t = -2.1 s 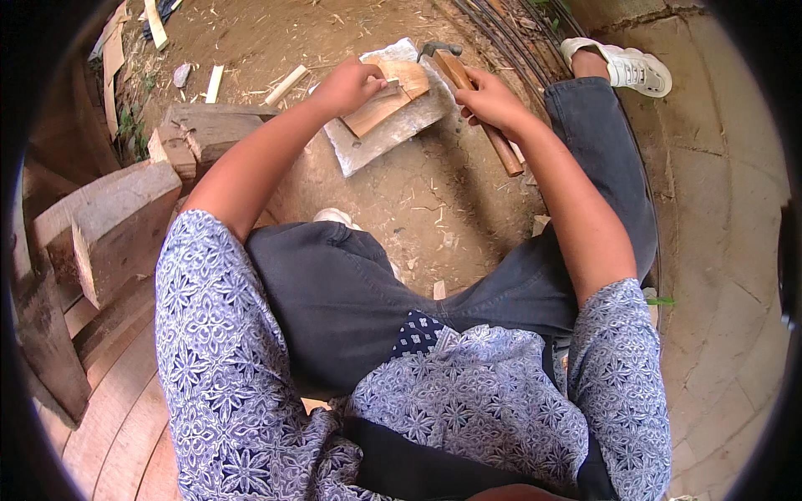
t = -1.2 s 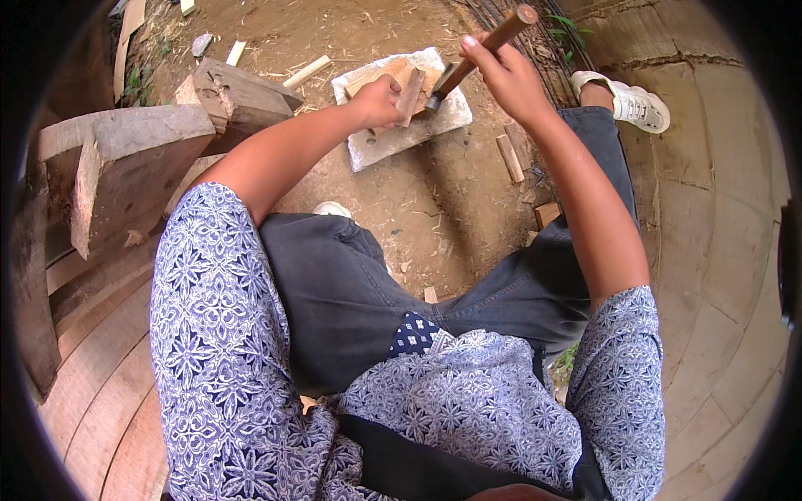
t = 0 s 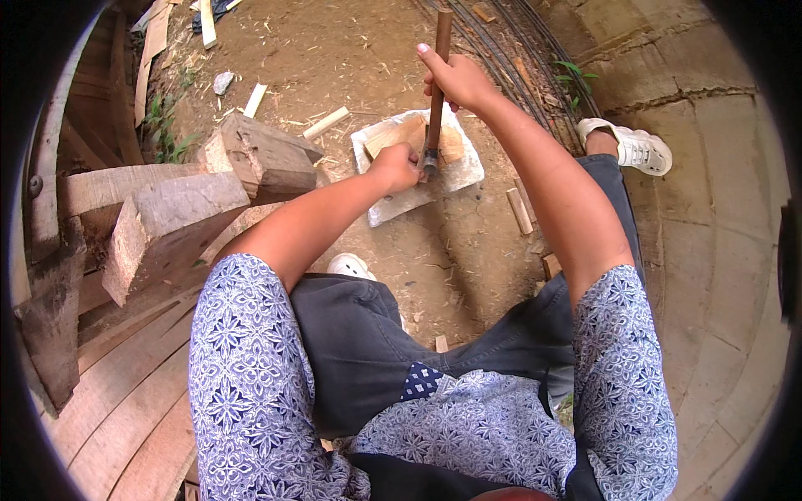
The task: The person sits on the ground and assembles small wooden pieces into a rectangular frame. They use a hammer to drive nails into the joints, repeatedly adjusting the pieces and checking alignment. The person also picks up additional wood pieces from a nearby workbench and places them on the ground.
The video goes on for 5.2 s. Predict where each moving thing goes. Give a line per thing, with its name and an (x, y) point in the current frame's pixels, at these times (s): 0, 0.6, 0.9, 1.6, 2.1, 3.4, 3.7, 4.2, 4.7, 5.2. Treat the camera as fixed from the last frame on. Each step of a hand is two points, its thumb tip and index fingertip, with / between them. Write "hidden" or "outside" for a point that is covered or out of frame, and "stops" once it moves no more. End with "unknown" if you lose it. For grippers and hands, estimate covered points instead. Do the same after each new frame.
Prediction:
claw hammer with wooden handle: (437, 98) (427, 116) (443, 118) (440, 136) (473, 166) (493, 179) (489, 185) stops
short wooden strip: (419, 160) (414, 152) (416, 152) (423, 168) (426, 172) (436, 179) hidden hidden hidden hidden
left hand: (420, 175)/(412, 161) (427, 180)/(408, 157) (424, 177)/(401, 127) (408, 166)/(401, 134) (416, 176)/(405, 154) (427, 183)/(410, 170) stops
right hand: (414, 48)/(429, 83) (413, 101)/(412, 83) (441, 104)/(440, 92) (445, 122)/(452, 119) (511, 180)/(517, 176) (526, 193)/(528, 188) (525, 196)/(528, 190) (523, 196)/(527, 190) (524, 202)/(520, 193) (525, 201)/(518, 191)

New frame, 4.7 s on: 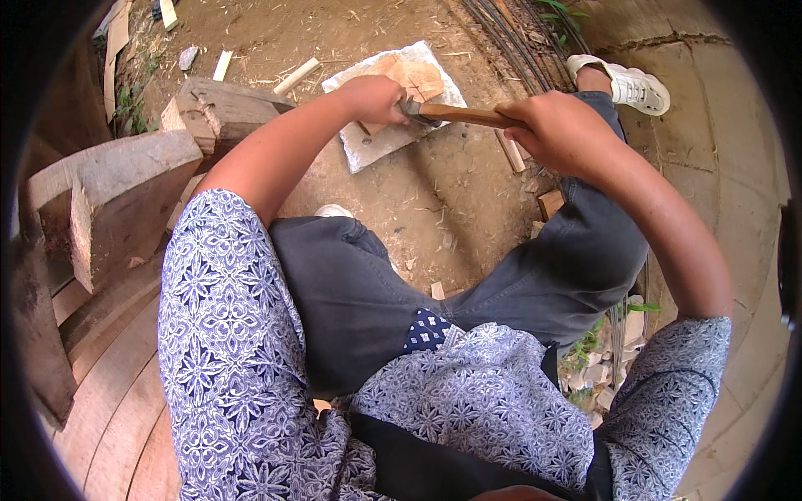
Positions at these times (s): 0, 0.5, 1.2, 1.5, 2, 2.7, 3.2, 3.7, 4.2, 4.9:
claw hammer with wooden handle: (469, 116) (470, 114) (477, 123) (472, 122) (479, 128) (483, 112) (451, 115) (495, 122) (482, 98) (469, 87)
short wooden strip: hidden hidden hidden hidden hidden hidden (420, 108) (420, 108) (413, 99) (407, 79)
left hand: (405, 121)/(392, 107) (400, 124)/(391, 109) (395, 121)/(385, 106) (392, 126)/(385, 115) (391, 124)/(387, 118) (467, 146)/(478, 107) (497, 134)/(487, 119) (399, 84)/(377, 68) (426, 119)/(392, 105) (389, 68)/(377, 65)
right hand: (514, 130)/(510, 122) (516, 131)/(508, 121) (522, 145)/(511, 132) (514, 142)/(504, 130) (523, 150)/(511, 131) (491, 125)/(485, 116) (511, 138)/(505, 129) (528, 145)/(522, 134) (515, 127)/(509, 127) (482, 132)/(484, 114)

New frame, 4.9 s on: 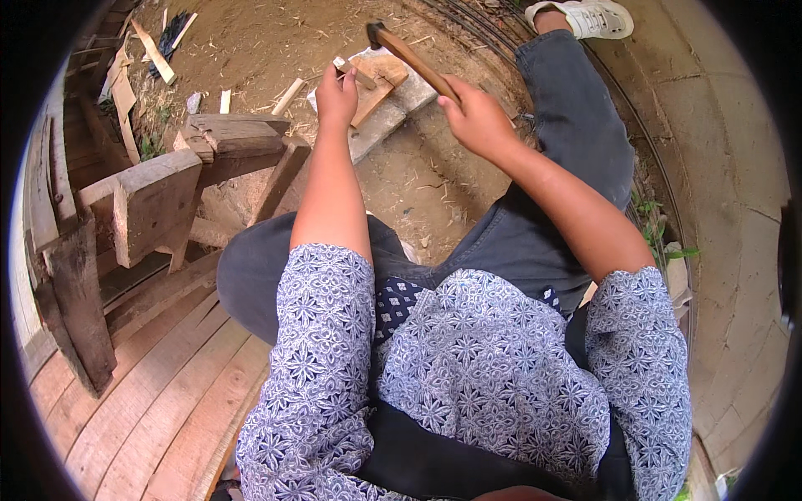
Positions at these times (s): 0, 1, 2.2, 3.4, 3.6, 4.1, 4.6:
claw hammer with wooden handle: (416, 64) (408, 88) (427, 85) (416, 52) (419, 93) (431, 73) (419, 54)
short wooden strip: (355, 74) (352, 74) (350, 87) (362, 91) (366, 88) (359, 91) (357, 90)
left hand: (354, 70)/(345, 71) (356, 70)/(346, 70) (348, 98)/(337, 94) (366, 103)/(352, 109) stops
right hand: (440, 99)/(440, 83) (440, 126)/(440, 108) (433, 109)/(438, 111) (431, 92)/(437, 89) (442, 110)/(451, 111) (450, 106)/(460, 109) (437, 94)/(438, 89)

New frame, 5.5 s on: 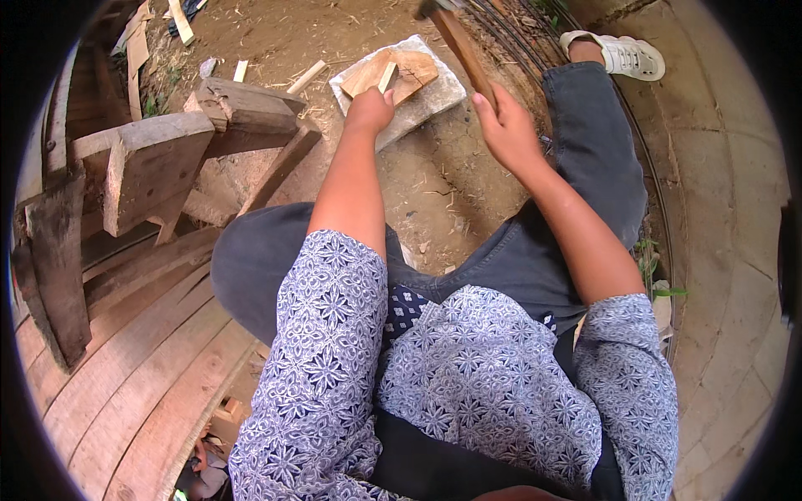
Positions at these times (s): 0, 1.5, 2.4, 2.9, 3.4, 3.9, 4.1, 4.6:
claw hammer with wooden handle: (466, 58) (437, 102) (437, 102) (437, 102) (437, 102) (446, 99) (428, 88) (436, 84)
short wooden strip: (386, 79) (454, 20) (209, 1) hidden hidden hidden hidden hidden
left hand: (392, 92)/(377, 100) (463, 43)/(439, 1) (410, 44)/(391, 21) unknown
right hand: (473, 102)/(476, 94) (556, 29)/(510, 70) (459, 99)/(461, 118) (471, 61)/(462, 84) (446, 106)/(453, 110) (443, 126)/(459, 109) (435, 123)/(445, 115) (446, 136)/(454, 135)

